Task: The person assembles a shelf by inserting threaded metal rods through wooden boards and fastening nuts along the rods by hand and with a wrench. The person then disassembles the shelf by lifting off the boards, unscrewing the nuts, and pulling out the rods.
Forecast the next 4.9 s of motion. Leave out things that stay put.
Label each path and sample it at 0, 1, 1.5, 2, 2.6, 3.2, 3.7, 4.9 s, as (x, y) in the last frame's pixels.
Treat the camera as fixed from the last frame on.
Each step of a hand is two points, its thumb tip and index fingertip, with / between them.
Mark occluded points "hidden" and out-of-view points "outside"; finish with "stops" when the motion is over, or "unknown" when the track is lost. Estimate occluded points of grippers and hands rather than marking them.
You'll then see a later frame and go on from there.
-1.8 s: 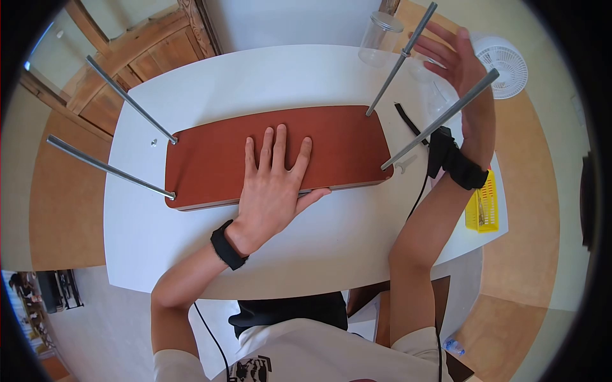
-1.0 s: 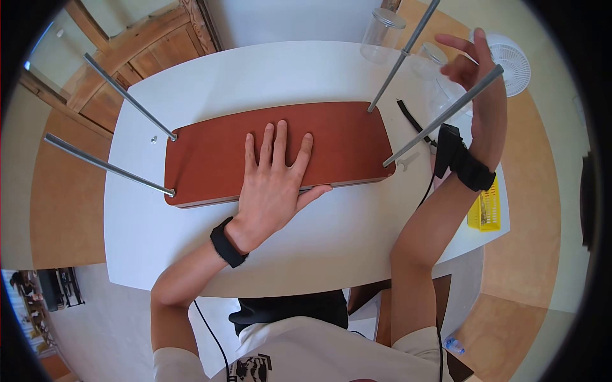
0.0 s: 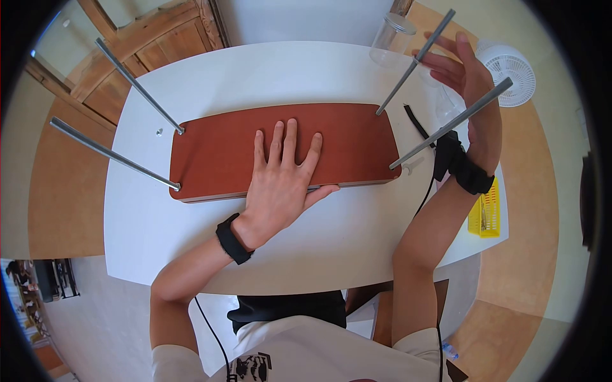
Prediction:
small silver flange nut: (417, 60) (412, 66) (410, 67) (409, 69) (408, 70) (407, 72) (405, 73) (403, 78)
right hand: (471, 32)/(438, 35) (466, 40)/(438, 49) (466, 40)/(434, 46) (462, 35)/(424, 39) (457, 38)/(425, 48) (459, 38)/(429, 43) (450, 43)/(421, 41) (446, 42)/(412, 46)

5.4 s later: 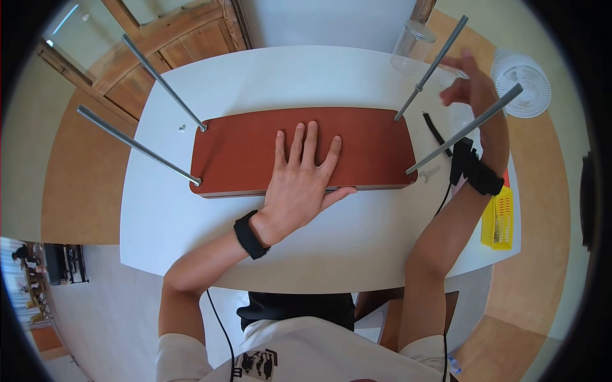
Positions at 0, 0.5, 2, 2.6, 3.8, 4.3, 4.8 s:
small silver flange nut: (419, 88) (418, 89) (416, 94) (412, 95) (409, 99) (407, 101) (406, 104)
right hand: (462, 49)/(440, 60) (464, 56)/(444, 58) (444, 69)/(431, 73) (449, 63)/(433, 60) (446, 66)/(429, 71) (450, 59)/(428, 65) (438, 68)/(427, 86)

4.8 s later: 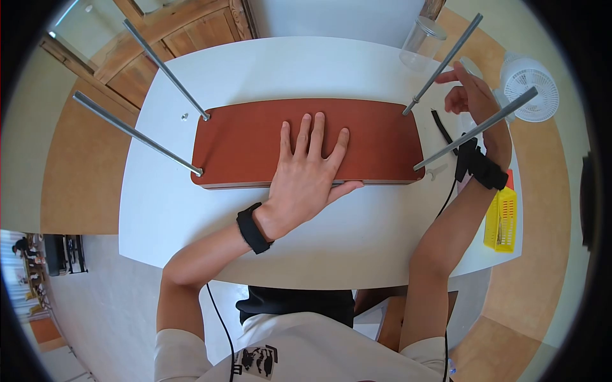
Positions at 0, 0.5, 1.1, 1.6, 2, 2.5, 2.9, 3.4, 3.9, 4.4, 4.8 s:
small silver flange nut: (416, 99) (415, 101) (412, 103) (412, 105) (411, 105) stops
right hand: (451, 65)/(438, 82) (447, 67)/(431, 80) (442, 62)/(421, 75) (433, 78)/(422, 97) (438, 79)/(425, 86) (436, 75)/(422, 80) (434, 83)/(421, 89) (434, 73)/(418, 69) (433, 96)/(417, 93) (435, 80)/(420, 75) (427, 88)/(412, 85)

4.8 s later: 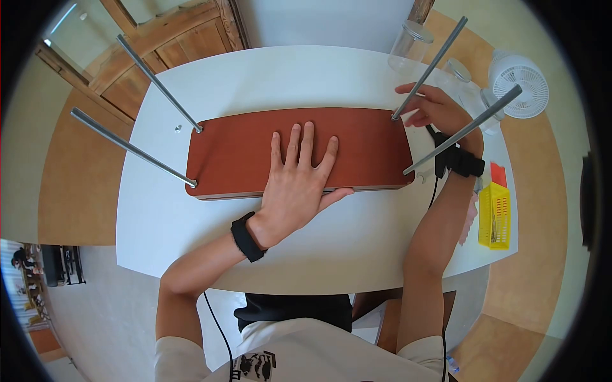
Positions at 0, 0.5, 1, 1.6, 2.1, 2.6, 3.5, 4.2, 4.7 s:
small silver flange nut: (178, 127) (178, 127) (178, 127) (178, 127) (178, 127) (178, 127) hidden hidden (327, 168)
right hand: (414, 94)/(400, 91) (414, 98)/(401, 95) (415, 89)/(402, 89) (411, 80)/(403, 80) (398, 112)/(394, 115) (400, 112)/(390, 121) (420, 121)/(409, 114) (427, 124)/(417, 113) (430, 123)/(419, 114)

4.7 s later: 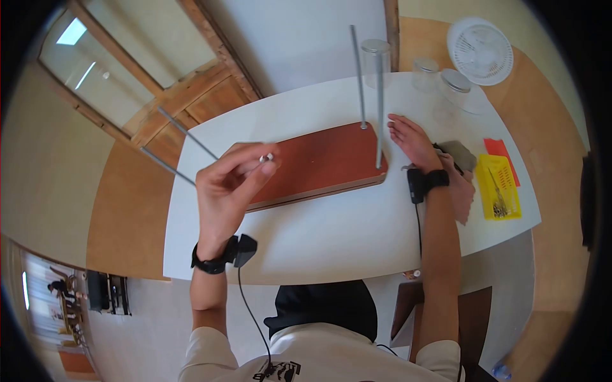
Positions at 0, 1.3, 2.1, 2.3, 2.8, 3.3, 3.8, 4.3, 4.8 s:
small silver flange nut: (267, 158) hidden (372, 49) (372, 50) (374, 51) (376, 52) (380, 52) stops
left hand: (268, 167)/(270, 146) (382, 54)/(371, 54) (380, 54)/(368, 47) (377, 51)/(374, 48) (363, 41)/(402, 59) (359, 48)/(401, 51) (356, 40)/(388, 41) (349, 42)/(387, 42) (353, 44)/(389, 43)
right hand: (399, 120)/(390, 116) (398, 127)/(394, 123) (385, 131)/(378, 128) (382, 126)/(372, 123) (392, 120)/(388, 114) stops

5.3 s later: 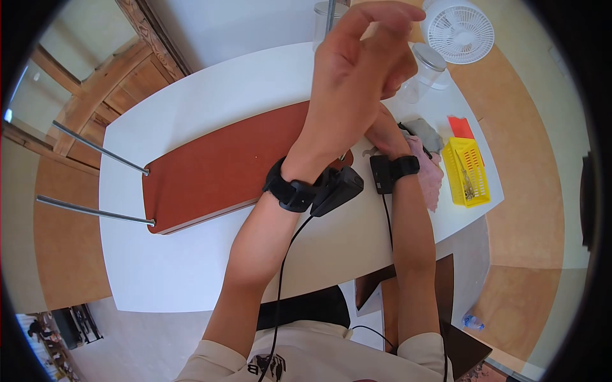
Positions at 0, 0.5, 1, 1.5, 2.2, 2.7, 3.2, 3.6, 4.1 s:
small silver flange nut: (403, 22) (404, 23) (406, 24) (406, 24) (407, 25) (406, 26) (405, 32) (399, 39) (404, 40)
left hand: outside/(415, 16) (361, 7)/(410, 30) (366, 9)/(414, 30) (383, 19)/(421, 36) (381, 15)/(420, 37) (384, 15)/(423, 41) (377, 14)/(422, 43) stops

